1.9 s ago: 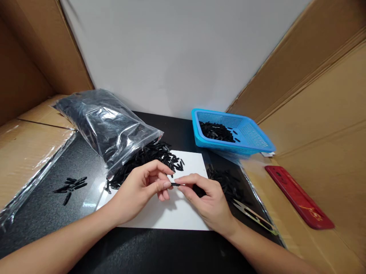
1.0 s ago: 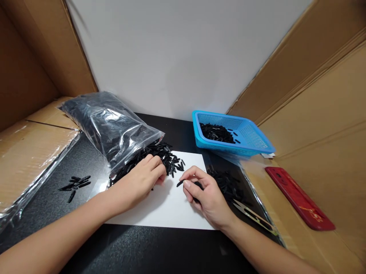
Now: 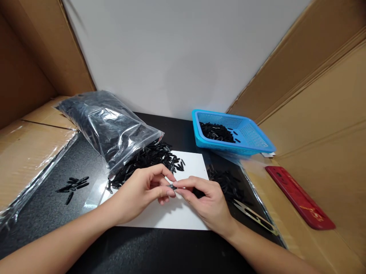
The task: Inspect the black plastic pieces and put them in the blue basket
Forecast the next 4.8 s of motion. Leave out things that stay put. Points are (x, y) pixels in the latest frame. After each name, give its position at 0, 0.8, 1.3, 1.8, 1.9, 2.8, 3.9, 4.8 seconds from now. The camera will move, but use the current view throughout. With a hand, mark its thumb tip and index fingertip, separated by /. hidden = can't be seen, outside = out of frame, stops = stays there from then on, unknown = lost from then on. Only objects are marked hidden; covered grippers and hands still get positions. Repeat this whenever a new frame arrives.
black plastic piece: hidden (171, 179) (171, 177) (172, 176) (173, 177) (177, 182) stops
small bunch of black plastic pieces: (198, 193) (202, 191) (204, 188) (204, 188) stops
left hand: (178, 191)/(175, 188) (175, 184)/(172, 178) (176, 181)/(172, 180) (175, 178)/(174, 178) (176, 179)/(175, 178) (177, 183)/(176, 187) (163, 178)/(163, 184) (172, 180)/(175, 186)
right hand: (178, 188)/(172, 187) (182, 186)/(177, 184) (183, 183)/(180, 184) (183, 183)/(181, 187) (183, 183)/(180, 186) (181, 185)/(178, 179) (181, 182)/(179, 185) (181, 182)/(184, 190)

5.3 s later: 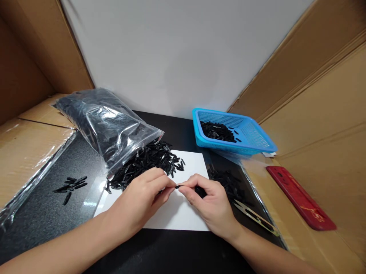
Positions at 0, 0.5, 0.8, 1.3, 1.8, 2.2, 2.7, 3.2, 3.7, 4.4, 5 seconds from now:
black plastic piece: (177, 186) (176, 188) (176, 188) (189, 189) hidden hidden hidden hidden hidden hidden hidden
black plastic piece: hidden hidden hidden hidden (167, 187) (171, 184) (179, 182) (179, 183) (179, 184) hidden hidden
small bunch of black plastic pieces: (200, 191) (198, 195) (200, 197) (203, 196) (196, 194) (197, 196) (203, 187) (201, 195) (205, 191) (206, 197) (199, 189)
left hand: (170, 186)/(175, 193) (168, 190)/(169, 202) (169, 188)/(169, 198) (163, 167)/(160, 184) (152, 153)/(175, 163) (150, 153)/(177, 161) (167, 173)/(168, 170) (179, 184)/(178, 197) (163, 191)/(161, 185) (175, 181)/(174, 180) (180, 191)/(170, 190)
right hand: (180, 185)/(180, 194) (179, 187)/(182, 199) (180, 190)/(183, 201) (190, 184)/(190, 189) (177, 187)/(168, 180) (176, 188)/(170, 180) (181, 183)/(176, 178) (178, 188)/(172, 184) (182, 184)/(179, 186) (192, 176)/(191, 184) (177, 187)/(176, 187)

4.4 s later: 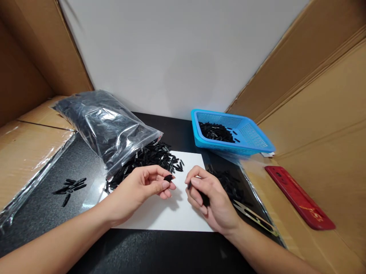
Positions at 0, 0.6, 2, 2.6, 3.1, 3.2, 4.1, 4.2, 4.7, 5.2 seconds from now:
black plastic piece: hidden hidden hidden hidden (172, 179) (173, 181) (178, 187) (181, 188) hidden hidden
small bunch of black plastic pieces: (204, 197) (197, 189) (204, 194) (201, 187) (203, 191) (206, 191) (198, 193) (200, 201) (196, 185) (197, 187)
left hand: (173, 182)/(173, 181) (178, 191)/(168, 191) (174, 182)/(166, 199) (170, 185)/(177, 190) (175, 182)/(176, 178) (175, 184)/(175, 179) (149, 179)/(155, 180) (151, 176)/(155, 180) (157, 175)/(160, 182) (163, 181)/(169, 180)
right hand: (190, 176)/(190, 184) (175, 188)/(175, 188) (192, 174)/(194, 186) (180, 182)/(179, 188) (192, 170)/(193, 183) (195, 167)/(198, 185) (181, 180)/(187, 189) (183, 179)/(187, 187) (176, 181)/(179, 180) (178, 182)/(176, 184)

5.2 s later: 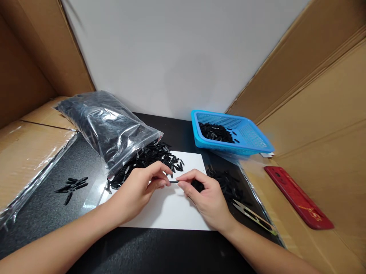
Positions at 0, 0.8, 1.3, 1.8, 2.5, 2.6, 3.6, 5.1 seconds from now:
black plastic piece: (174, 182) (179, 185) (180, 183) (208, 186) stops
black plastic piece: hidden (162, 178) (172, 180) (174, 182) (176, 187) stops
small bunch of black plastic pieces: (197, 186) (203, 188) (204, 188) (237, 177) (200, 193) (201, 191) (198, 191) (200, 187)
left hand: (164, 180)/(169, 180) (157, 181)/(159, 185) (173, 176)/(172, 181) (173, 177)/(171, 183) (179, 182)/(175, 189) (179, 182)/(176, 189) (176, 175)/(172, 188) (180, 189)/(176, 191)
right hand: (179, 181)/(176, 183) (183, 182)/(182, 187) (184, 182)/(183, 182) (215, 179)/(216, 185) (180, 188)/(175, 190) (180, 185)/(178, 190) (182, 182)/(187, 192) (182, 186)/(181, 187)

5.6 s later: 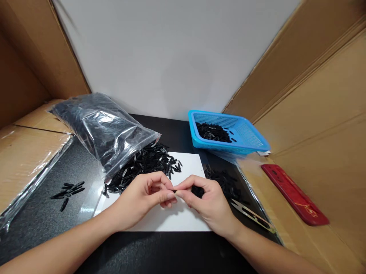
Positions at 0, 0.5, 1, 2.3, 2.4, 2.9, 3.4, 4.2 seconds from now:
small bunch of black plastic pieces: (197, 191) (214, 132) hidden hidden hidden hidden hidden hidden
handful of black plastic pieces: hidden hidden hidden (134, 197) (134, 196) (149, 191) (154, 202) (156, 202)
black plastic piece: hidden hidden hidden hidden hidden hidden (170, 182) (175, 188)
left hand: (176, 192)/(172, 197) (134, 147)/(141, 151) (121, 144)/(130, 145) (149, 180)/(146, 176) (150, 176)/(149, 176) (157, 177)/(163, 187) (168, 183)/(171, 207) (176, 183)/(169, 199)
right hand: (177, 189)/(176, 191) (209, 122)/(211, 126) (135, 176)/(140, 155) (116, 177)/(123, 180) (125, 165)/(124, 171) (205, 182)/(204, 189) (173, 182)/(169, 182) (178, 186)/(174, 185)

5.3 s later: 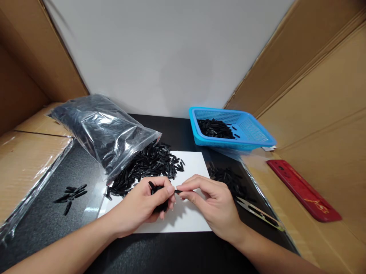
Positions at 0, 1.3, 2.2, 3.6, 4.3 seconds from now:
handful of black plastic pieces: (160, 201) (162, 197) (156, 194) (147, 186) (154, 196)
black plastic piece: hidden hidden (171, 203) (169, 203) (181, 183)
left hand: (179, 185)/(170, 202) (169, 180)/(177, 195) (168, 176)/(171, 187) (156, 167)/(161, 179) (166, 176)/(170, 190)
right hand: (181, 189)/(177, 192) (175, 194)/(166, 189) (181, 186)/(184, 185) (172, 196)/(170, 202) (179, 185)/(182, 188)

